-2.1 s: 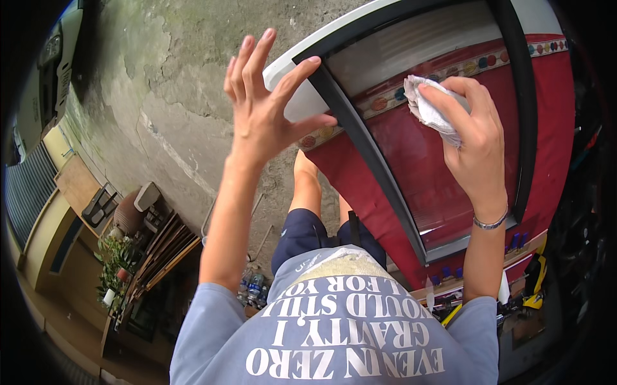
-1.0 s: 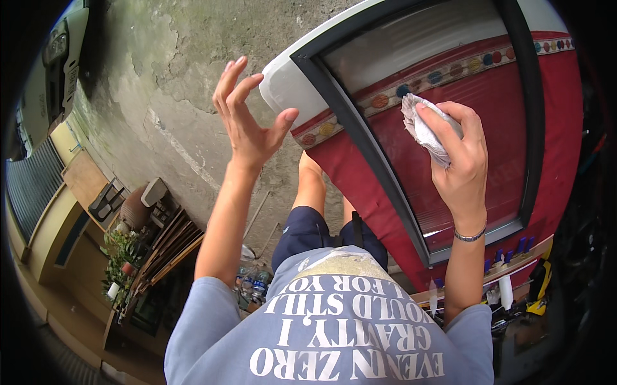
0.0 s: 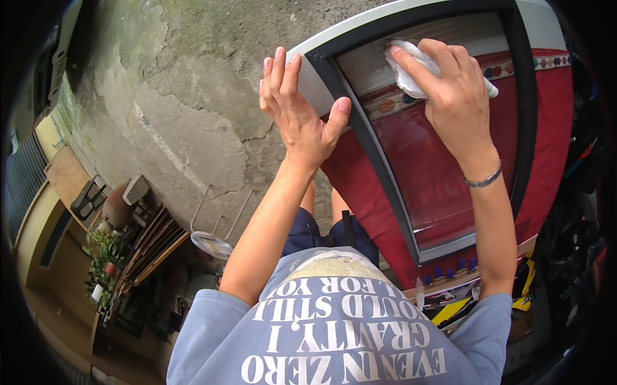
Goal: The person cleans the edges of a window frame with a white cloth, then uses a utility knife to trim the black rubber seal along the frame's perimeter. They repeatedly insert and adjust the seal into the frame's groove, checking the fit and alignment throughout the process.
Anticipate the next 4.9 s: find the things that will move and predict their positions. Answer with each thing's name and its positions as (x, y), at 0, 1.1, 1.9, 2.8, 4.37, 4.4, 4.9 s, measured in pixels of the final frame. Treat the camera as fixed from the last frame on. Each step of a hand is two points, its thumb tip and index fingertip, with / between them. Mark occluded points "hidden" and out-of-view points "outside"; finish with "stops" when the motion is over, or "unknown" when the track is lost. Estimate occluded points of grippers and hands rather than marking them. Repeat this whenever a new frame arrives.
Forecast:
black window frame with glass: (434, 133) (441, 129) (439, 141) (437, 131) (457, 150) stops
white cloth: (413, 67) (412, 195) (352, 224) (355, 226) (366, 282) (360, 283) (372, 315)
left hand: (350, 99)/(294, 55) (336, 98)/(285, 58) (316, 92)/(282, 60) (322, 94)/(290, 64) (424, 360)/(423, 360) outside outside
right hand: (420, 77)/(406, 54) (414, 206)/(400, 179) (352, 233)/(347, 211) (354, 229)/(352, 211) (360, 276)/(375, 272) (357, 279)/(372, 275) (378, 320)/(378, 318)

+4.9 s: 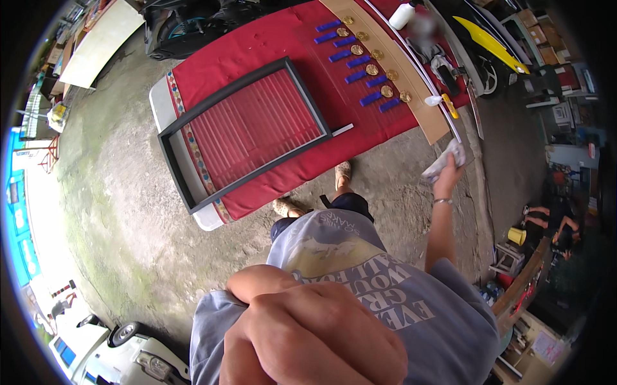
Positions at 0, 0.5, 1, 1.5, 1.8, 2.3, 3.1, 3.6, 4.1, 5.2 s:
black window frame with glass: (245, 133) (245, 133) (245, 133) (240, 137) (243, 136) (225, 138) (201, 91) (224, 58) (225, 47) (224, 46)
white cloth: (444, 162) (436, 60) (421, 40) stops
left hand: outside (394, 132)/(383, 137) (280, 198)/(269, 194) (252, 184)/(250, 177) (257, 185)/(256, 176) (241, 183)/(239, 175) (181, 84)/(172, 80) (211, 155)/(206, 154) (227, 163)/(221, 160) (227, 162)/(221, 160)
right hand: (451, 153)/(457, 152) (432, 58)/(434, 52) (373, 52)/(374, 43) (290, 166)/(283, 152) (288, 171)/(281, 161) (276, 164)/(270, 155) (230, 71)/(227, 60) (239, 31)/(235, 18) (248, 18)/(242, 4) (248, 22)/(241, 8)

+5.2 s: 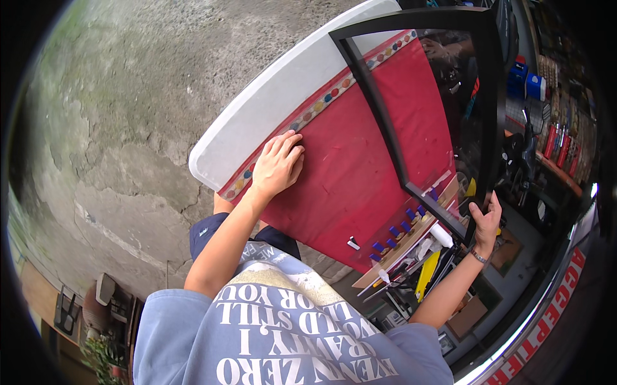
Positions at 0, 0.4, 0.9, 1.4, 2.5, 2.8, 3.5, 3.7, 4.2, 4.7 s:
black window frame with glass: (434, 111) (431, 112) (410, 126) (327, 157) (340, 167) (343, 170) (342, 167) (339, 174) stops
left hand: (300, 156)/(302, 149) (299, 156)/(301, 149) (300, 161)/(302, 151) (276, 205)/(264, 189) (260, 210)/(274, 196) (242, 200)/(253, 187) (235, 163)/(240, 152) (238, 163)/(246, 149) (297, 230)/(303, 227) (309, 288)/(311, 284)
right hand: (471, 204)/(484, 185) (466, 208)/(477, 188) (439, 222)/(451, 213) (303, 230)/(315, 227) (295, 239)/(307, 226) (299, 242)/(312, 233) (310, 231)/(320, 230) (298, 252)/(304, 251) (218, 254)/(216, 255) (280, 294)/(278, 293)

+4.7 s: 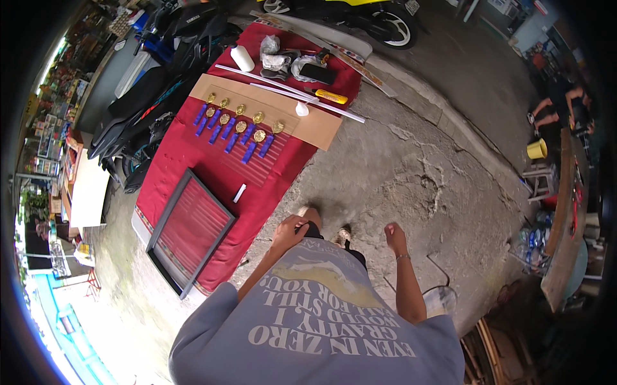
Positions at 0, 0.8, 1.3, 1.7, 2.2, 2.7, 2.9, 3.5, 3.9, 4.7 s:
yellow and black utility knife: (331, 96) (327, 97) (319, 90) (329, 75) (327, 75) (327, 93) (327, 95) (313, 93) hidden hidden
left hand: (307, 226)/(305, 221) (334, 151)/(333, 151) (321, 175)/(323, 176) (341, 112)/(342, 114) (314, 84)/(321, 74) (325, 92)/(327, 92) (352, 111)/(348, 117) (376, 261)/(378, 262) (436, 204)/(431, 208) (469, 187)/(468, 192)
right hand: (385, 228)/(387, 228) (344, 111)/(342, 100) (328, 96)/(325, 93) (328, 73)/(327, 81) (341, 71)/(331, 81) (339, 90)/(336, 99) (332, 94)/(332, 101) (320, 98)/(319, 94) (260, 98)/(255, 94) (416, 234)/(413, 232)

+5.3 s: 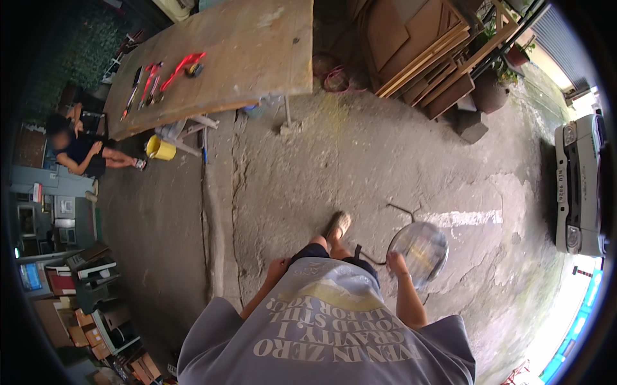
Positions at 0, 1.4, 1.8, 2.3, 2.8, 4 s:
left hand: (290, 258)/(287, 263) outside outside outside outside outside
right hand: (385, 252)/(386, 257) (367, 6)/(369, 9) (348, 3)/(350, 6) outside outside outside

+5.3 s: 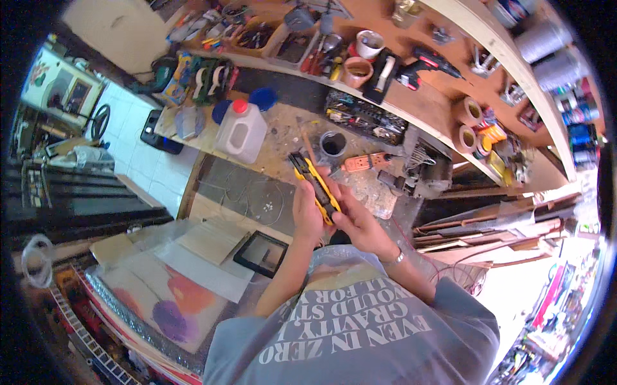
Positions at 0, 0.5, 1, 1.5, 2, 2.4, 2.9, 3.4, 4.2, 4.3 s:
yellow and black utility knife: (315, 188) (445, 232) (495, 296) (500, 309) (505, 312) (516, 308) (535, 305) (538, 304) (546, 308) (547, 310)
left hand: (299, 184)/(322, 168) (449, 222)/(454, 230) (503, 290)/(495, 299) (510, 305)/(501, 312) (511, 310)/(504, 315) (522, 301)/(517, 306) (539, 302)/(536, 306) (537, 307)/(536, 306) (547, 308)/(545, 310) (548, 309)/(546, 311)
right hand: (334, 209)/(328, 192) (441, 249)/(438, 236) (487, 303)/(485, 295) (489, 314)/(490, 310) (497, 316)/(498, 312) (497, 323)/(499, 321) (527, 317)/(526, 315) (537, 310)/(536, 307) (544, 312)/(543, 310) (544, 313)/(544, 312)

